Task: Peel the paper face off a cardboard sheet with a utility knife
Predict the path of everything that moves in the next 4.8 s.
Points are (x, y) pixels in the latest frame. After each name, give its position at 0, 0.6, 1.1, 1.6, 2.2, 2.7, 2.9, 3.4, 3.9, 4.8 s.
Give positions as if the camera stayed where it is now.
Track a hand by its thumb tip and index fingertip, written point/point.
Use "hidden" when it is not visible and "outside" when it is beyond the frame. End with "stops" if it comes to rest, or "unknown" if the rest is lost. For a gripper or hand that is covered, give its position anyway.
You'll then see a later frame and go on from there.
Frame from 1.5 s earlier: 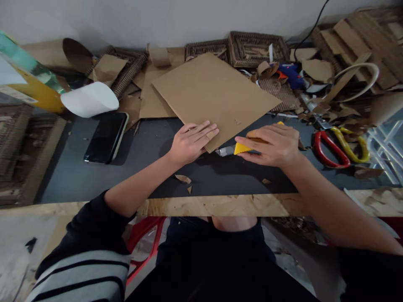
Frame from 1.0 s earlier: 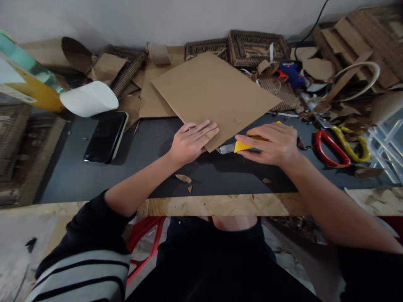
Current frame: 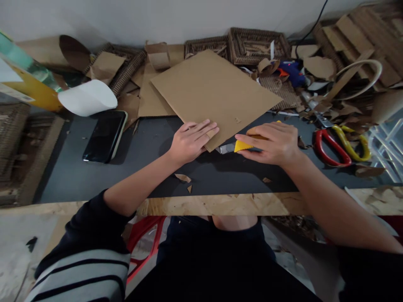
yellow utility knife: (250, 143) (250, 142) (249, 142) (247, 143) (245, 140) (288, 103) (291, 115) stops
left hand: (209, 137)/(220, 130) (208, 137)/(220, 130) (207, 137)/(220, 129) (208, 137)/(219, 129) (208, 135)/(209, 110) (210, 138)/(214, 119) (210, 138)/(214, 122) (210, 139)/(215, 123) (209, 140)/(214, 132) (212, 142)/(219, 138)
right hand: (236, 148)/(232, 140) (236, 148)/(232, 140) (237, 147)/(232, 138) (234, 146)/(230, 136) (235, 138)/(235, 128) (270, 104)/(295, 86) (229, 139)/(224, 132) (215, 144)/(214, 146) (231, 117)/(229, 119) (236, 133)/(222, 117)

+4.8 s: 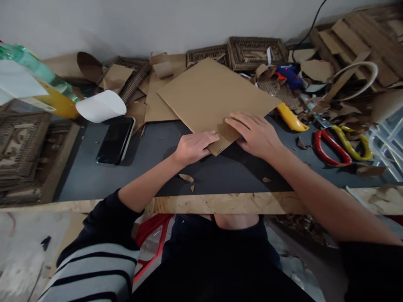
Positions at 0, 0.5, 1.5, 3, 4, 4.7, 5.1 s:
flat brown cardboard sheet: (216, 102) (217, 99) (212, 106) (199, 115) (185, 112) stops
yellow utility knife: (290, 117) (290, 117) (271, 110) (256, 122) (260, 135) (257, 136) (255, 137)
left hand: (214, 145)/(220, 141) (207, 151)/(209, 140) (204, 143)/(201, 115) (214, 154)/(208, 132) (214, 148)/(212, 135) stops
right hand: (237, 136)/(223, 121) (251, 122)/(234, 108) (252, 116)/(259, 119) (240, 124)/(250, 116) (241, 142)/(259, 139) (240, 143)/(255, 139) (238, 144)/(253, 140)

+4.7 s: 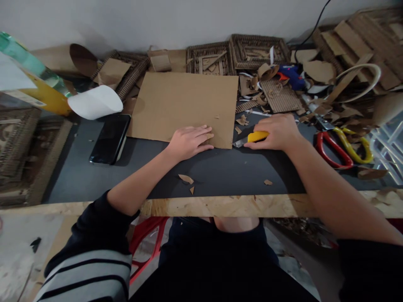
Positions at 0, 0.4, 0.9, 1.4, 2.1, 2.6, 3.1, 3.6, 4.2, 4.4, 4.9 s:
yellow utility knife: (258, 136) (257, 137) (256, 137) (266, 121) (260, 123) (260, 123) (252, 125) (261, 132) (261, 130) (259, 132) (259, 128)
right hand: (241, 143)/(256, 139) (239, 144)/(254, 140) (237, 143)/(252, 140) (250, 123)/(261, 133) (233, 142)/(224, 148) (234, 127)/(228, 131) (241, 129)/(239, 122) (244, 129)/(251, 138) (241, 128)/(247, 137) (243, 127)/(248, 138) (250, 118)/(246, 133)

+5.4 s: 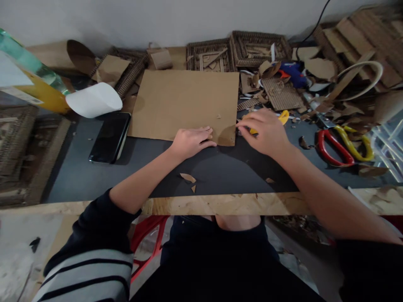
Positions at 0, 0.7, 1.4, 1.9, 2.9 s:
left hand: (215, 143)/(212, 139) (215, 144)/(212, 140) (216, 144)/(212, 139) (204, 193)/(215, 185) (270, 203)/(257, 162)
right hand: (239, 126)/(232, 128) (231, 136)/(228, 141) (237, 141)/(238, 148) (242, 124)/(234, 125) (254, 126)/(244, 122)

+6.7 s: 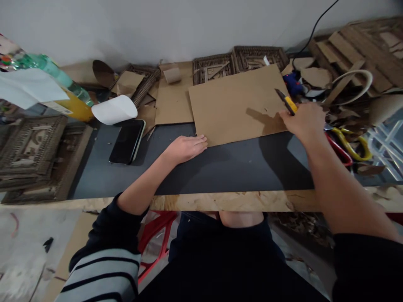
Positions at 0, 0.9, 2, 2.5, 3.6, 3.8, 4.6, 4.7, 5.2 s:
yellow utility knife: hidden (301, 104) (274, 116) (273, 116) (269, 119) (269, 119) (269, 125) (266, 127) (264, 127)
left hand: (204, 147)/(207, 146) (197, 145)/(198, 148) (214, 142)/(215, 146) (219, 151)/(222, 149) (225, 152)/(222, 153) (225, 148)/(223, 149) (221, 137)/(219, 140) (220, 136)/(217, 139) (225, 136)/(219, 128)

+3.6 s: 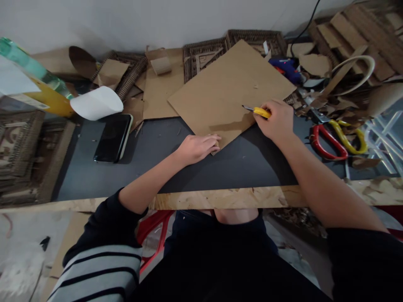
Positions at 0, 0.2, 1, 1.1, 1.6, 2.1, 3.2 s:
yellow utility knife: (263, 112) (263, 112) (263, 118) (260, 120) (258, 120) stops
torn piece of brown paper facing: hidden hidden (213, 137) (210, 134) (211, 135) (212, 135) (109, 127)
left hand: (218, 148)/(214, 149) (217, 144)/(216, 145) (213, 132)/(211, 135) (212, 131)/(209, 134) (217, 131)/(211, 123) (216, 132)/(213, 137) unknown
right hand: (253, 114)/(254, 114) (253, 114)/(254, 114) (249, 113)/(258, 120) (246, 116)/(254, 123) stops

